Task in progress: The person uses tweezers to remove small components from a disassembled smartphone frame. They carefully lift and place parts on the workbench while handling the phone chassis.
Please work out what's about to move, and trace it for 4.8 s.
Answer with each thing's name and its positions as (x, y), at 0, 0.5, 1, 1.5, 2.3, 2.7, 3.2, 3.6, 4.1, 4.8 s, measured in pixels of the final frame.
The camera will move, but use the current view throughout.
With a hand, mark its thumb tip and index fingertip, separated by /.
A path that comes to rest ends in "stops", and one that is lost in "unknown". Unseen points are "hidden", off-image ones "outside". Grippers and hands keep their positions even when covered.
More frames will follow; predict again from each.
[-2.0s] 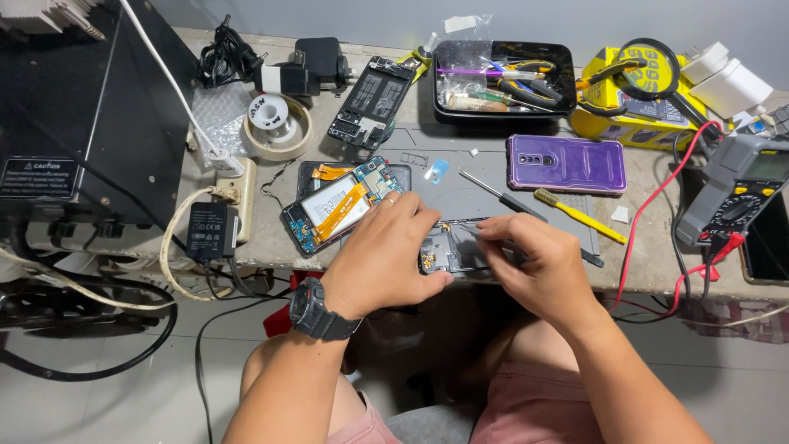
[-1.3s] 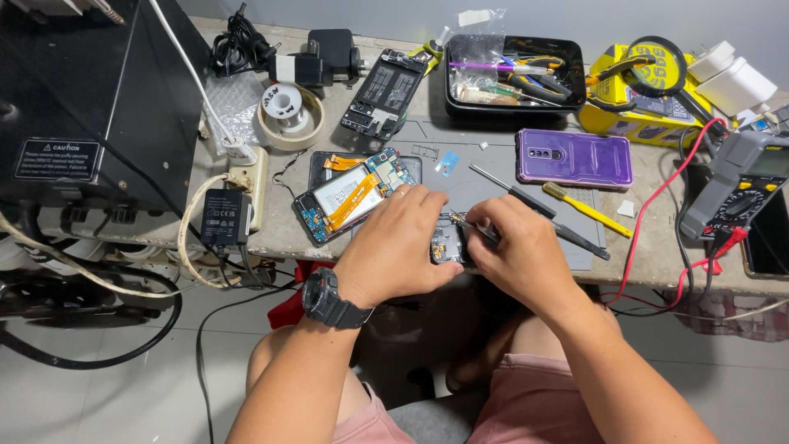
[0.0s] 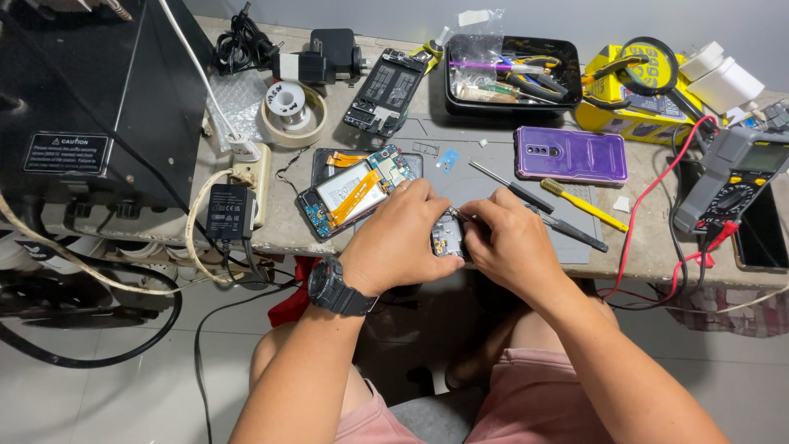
silver tweezers: (475, 222) (478, 223) (482, 223) (484, 223) (480, 223) (479, 223) (480, 225) (492, 222) (493, 223) (485, 222)
left hand: (458, 259)/(444, 205) (456, 262)/(443, 206) (455, 262)/(443, 206) (455, 264)/(443, 208) (455, 263)/(444, 208) (445, 226)/(443, 204) (437, 206)/(436, 209) stops
right hand: (471, 228)/(466, 216) (480, 233)/(472, 219) (483, 231)/(476, 217) (484, 231)/(474, 214) (475, 229)/(467, 213) (472, 228)/(464, 214) (469, 227)/(460, 213) (485, 227)/(482, 210) (487, 223)/(485, 209) (480, 224)/(475, 204)

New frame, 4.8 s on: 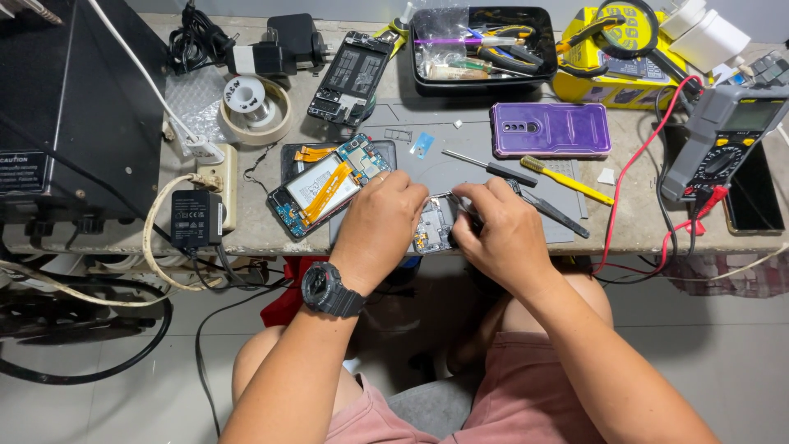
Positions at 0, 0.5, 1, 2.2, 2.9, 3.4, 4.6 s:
silver tweezers: (469, 211) (468, 213) (467, 212) (470, 203) (493, 192) (480, 173) (465, 179)
right hand: (463, 213)/(456, 192) (466, 212)/(452, 196) (463, 212)/(448, 194) (468, 204)/(455, 191) (503, 199)/(479, 167) (463, 187)/(461, 167) (454, 189)/(451, 181)

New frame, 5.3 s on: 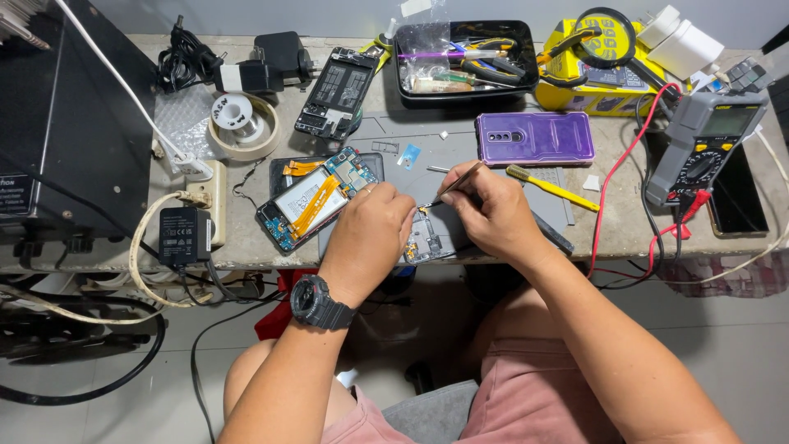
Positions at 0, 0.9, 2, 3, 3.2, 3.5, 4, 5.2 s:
black phone midframe: (450, 231) (444, 229) (443, 225) (443, 225) (440, 227) (435, 231) (436, 234) (401, 245)
silver tweezers: (456, 184) (461, 183) (489, 193) (509, 187) (512, 188) (462, 222) (467, 229) (457, 216)
left hand: (409, 207)/(408, 213) (402, 199)/(403, 202) (397, 195)/(398, 196) (398, 238)/(389, 208) (420, 291)/(395, 216) (408, 271)/(387, 217) (408, 271)/(387, 219) (391, 211)/(420, 228)
right hand: (446, 194)/(445, 185) (445, 192)/(444, 179) (465, 199)/(472, 186) (482, 188)/(482, 181) (499, 193)/(489, 193) (444, 256)/(438, 204) (453, 264)/(441, 203) (450, 227)/(442, 207)

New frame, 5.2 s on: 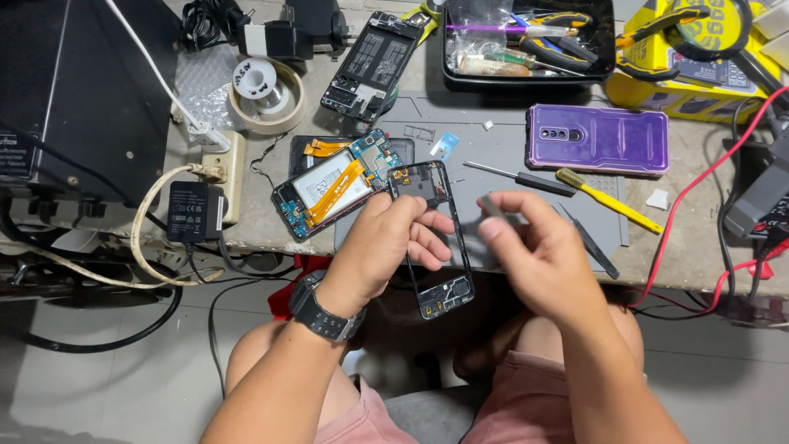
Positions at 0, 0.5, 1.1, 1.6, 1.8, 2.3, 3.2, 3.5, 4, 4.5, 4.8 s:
black phone midframe: (432, 239) (439, 255) (432, 256) (432, 258) (435, 258) (437, 257) (427, 258) (413, 255) (392, 256) (400, 257) (426, 246)
silver tweezers: (499, 215) (513, 204) (519, 200) (512, 209) (510, 208) (512, 205) (511, 210) (509, 210) (504, 222) (500, 223) (511, 213)
left hand: (425, 202)/(454, 223) (434, 214)/(461, 236) (422, 214)/(459, 220) (430, 222)/(456, 223) (436, 222)/(459, 219) (440, 223)/(465, 213) (426, 217)/(456, 221) (426, 212)/(452, 216) (405, 210)/(436, 216) (414, 214)/(441, 217) (434, 202)/(449, 196)
right hand: (489, 226)/(483, 203) (512, 198)/(505, 187) (505, 204)/(522, 186) (493, 212)/(508, 199) (492, 212)/(505, 199) (494, 209)/(507, 197) (495, 213)/(508, 199) (493, 215)/(509, 201) (484, 224)/(502, 213) (480, 225)/(497, 217) (493, 214)/(509, 205)

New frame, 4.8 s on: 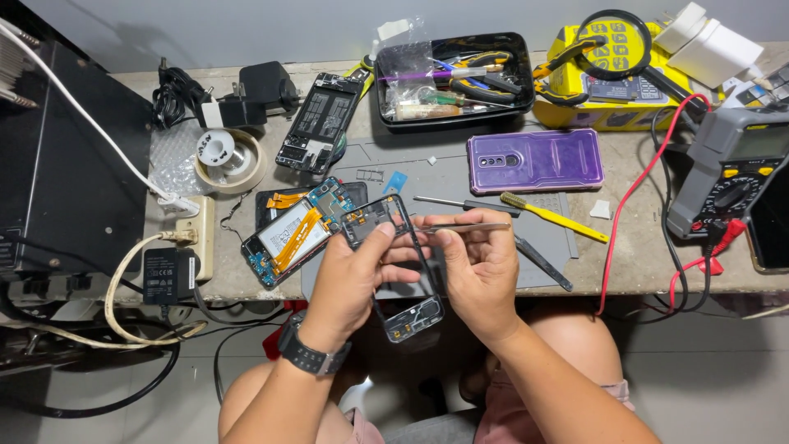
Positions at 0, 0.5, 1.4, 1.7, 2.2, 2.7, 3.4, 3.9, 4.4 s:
black phone midframe: (393, 268) (409, 268) (414, 263) (415, 265) (420, 273) stops
silver tweezers: (464, 227) (472, 229) (471, 216) (472, 217) (472, 210) (470, 210) (467, 209) (467, 212) (465, 215)
left hand: (394, 225)/(412, 217) (404, 229)/(421, 218) (408, 229)/(427, 218) (408, 231)/(431, 224) (415, 239)/(434, 237) (408, 236)/(432, 234) stops
right hand: (447, 230)/(462, 219) (451, 228)/(470, 218) (447, 218)/(466, 207) (448, 217)/(466, 207) (453, 212)/(469, 201) (451, 213)/(466, 199) (449, 213)/(464, 199) (449, 216)/(463, 202) (444, 217)/(458, 206)

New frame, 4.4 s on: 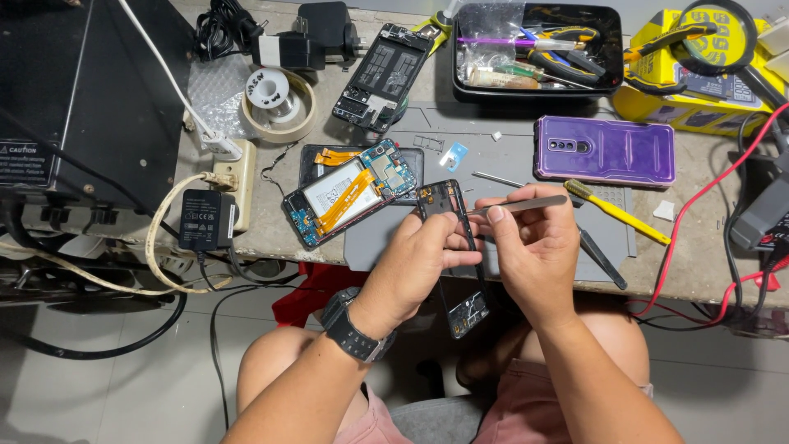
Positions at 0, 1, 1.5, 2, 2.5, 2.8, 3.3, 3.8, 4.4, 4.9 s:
black phone midframe: (452, 258) (444, 258) (444, 261) (442, 256) (438, 268) (436, 269) (435, 269) (456, 255) (463, 258) (466, 264)
silver tweezers: (519, 206) (521, 230) (527, 237) (542, 239) (535, 256) (534, 256) (529, 254) (532, 232) (530, 229) (538, 224)
left hand: (454, 220)/(470, 227) (441, 212)/(470, 215) (452, 220)/(475, 222) (470, 232)/(463, 218) (460, 234)/(449, 210) (456, 229)/(445, 219) (451, 227)/(452, 222) (467, 207)/(470, 215) (455, 223)/(474, 234) (455, 224)/(476, 240)
right hand: (497, 205)/(513, 196) (492, 229)/(509, 220) (496, 232)/(512, 227) (512, 238)/(530, 232) (501, 256)/(525, 247) (501, 253)/(526, 249) (493, 254)/(520, 248) (505, 230)/(520, 224) (503, 220)/(517, 218) (512, 222)/(521, 217)

